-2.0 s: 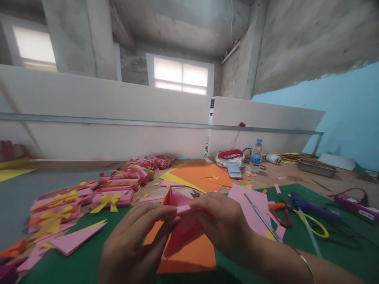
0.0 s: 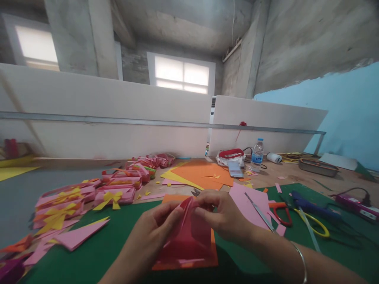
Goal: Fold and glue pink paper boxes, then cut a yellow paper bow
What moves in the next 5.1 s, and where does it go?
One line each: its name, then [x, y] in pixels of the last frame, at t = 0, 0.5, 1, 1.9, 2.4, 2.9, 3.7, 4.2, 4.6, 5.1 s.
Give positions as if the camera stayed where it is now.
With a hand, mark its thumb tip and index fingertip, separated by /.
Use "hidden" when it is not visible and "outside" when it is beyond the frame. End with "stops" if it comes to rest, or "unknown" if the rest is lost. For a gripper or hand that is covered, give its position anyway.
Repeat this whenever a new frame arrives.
folded pink paper box: [187, 234] [192, 246] [190, 237] [189, 239] [185, 229] [186, 225] [190, 235] [188, 231] [188, 236] [188, 239]
left hand: [186, 206]/[187, 216] [182, 206]/[175, 212] [174, 214]/[171, 214] [190, 215]/[192, 218] [169, 227]/[179, 216] [186, 225]/[185, 205] [185, 212]/[192, 208] [186, 215]/[190, 210] [188, 216]/[188, 216] [187, 214]/[187, 219]
right hand: [195, 211]/[189, 213] [195, 212]/[197, 215] [195, 206]/[201, 210] [191, 215]/[185, 210] [195, 212]/[188, 214] [201, 209]/[192, 212] [206, 209]/[198, 213] [208, 219]/[201, 221] [206, 218]/[202, 223] [201, 213]/[194, 217]

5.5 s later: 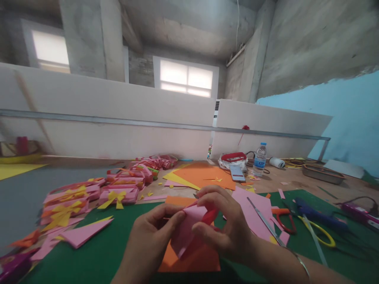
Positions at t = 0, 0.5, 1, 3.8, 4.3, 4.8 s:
folded pink paper box: [191, 228] [191, 235] [194, 236] hidden [184, 233] hidden
blue hot glue gun: [315, 213] [315, 213] [315, 213] [315, 213] [309, 209] [243, 191]
left hand: [188, 209]/[188, 217] [193, 215]/[191, 219] [194, 218]/[193, 222] unknown
right hand: [198, 224]/[199, 210] [199, 218]/[198, 214] [202, 216]/[199, 210] [334, 201]/[318, 193] [329, 217]/[312, 208] [257, 203]/[246, 200]

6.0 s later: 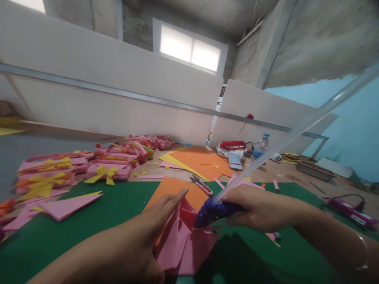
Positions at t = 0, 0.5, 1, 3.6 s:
folded pink paper box: [185, 241] [186, 241] [186, 239] [190, 250]
left hand: [162, 273]/[185, 190] [161, 274]/[185, 193] [160, 275]/[183, 192] [176, 241]/[182, 200]

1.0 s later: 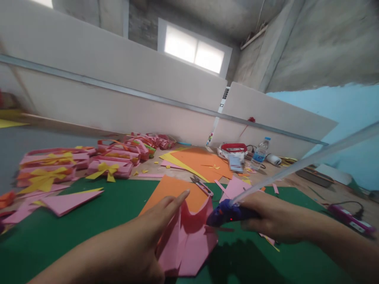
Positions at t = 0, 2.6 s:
folded pink paper box: [187, 239] [190, 251]
left hand: [159, 275]/[184, 192] [176, 241]/[182, 200]

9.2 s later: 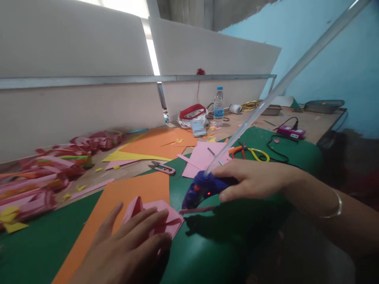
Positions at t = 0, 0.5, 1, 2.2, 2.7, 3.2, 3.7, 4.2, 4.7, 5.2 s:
folded pink paper box: [154, 221] [156, 224] [158, 227] [132, 261] [119, 248] [136, 234] [112, 190] [116, 197] [135, 184] [119, 203]
blue hot glue gun: [204, 188] [287, 128] [251, 140] stops
right hand: [221, 197]/[215, 190] [288, 140]/[278, 125] [243, 131]/[232, 129] [141, 236]/[141, 224] [134, 228]/[128, 213] [142, 217]/[143, 208] [144, 147]/[150, 141] [118, 193]/[120, 176] [153, 183]/[149, 176] [140, 189]/[117, 192]

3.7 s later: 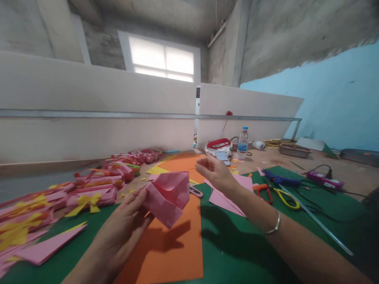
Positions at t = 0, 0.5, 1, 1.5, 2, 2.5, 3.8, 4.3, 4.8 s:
folded pink paper box: [168, 197] [173, 203] [183, 197] [175, 207] [174, 209] [174, 211] [173, 221] [177, 225] [179, 224]
blue hot glue gun: [278, 179] [278, 179] [278, 179] [278, 179] [277, 173] [276, 169] [217, 203] [215, 213] hidden
left hand: [151, 190]/[156, 182] [148, 196]/[150, 185] [173, 204]/[168, 210] [164, 206]/[162, 205] unknown
right hand: [193, 170]/[195, 166] [179, 199]/[177, 188] [192, 199]/[191, 193] [188, 201]/[175, 199] [251, 167]/[245, 163] [277, 173]/[269, 167] [237, 220]/[221, 219] [231, 231]/[226, 228] unknown

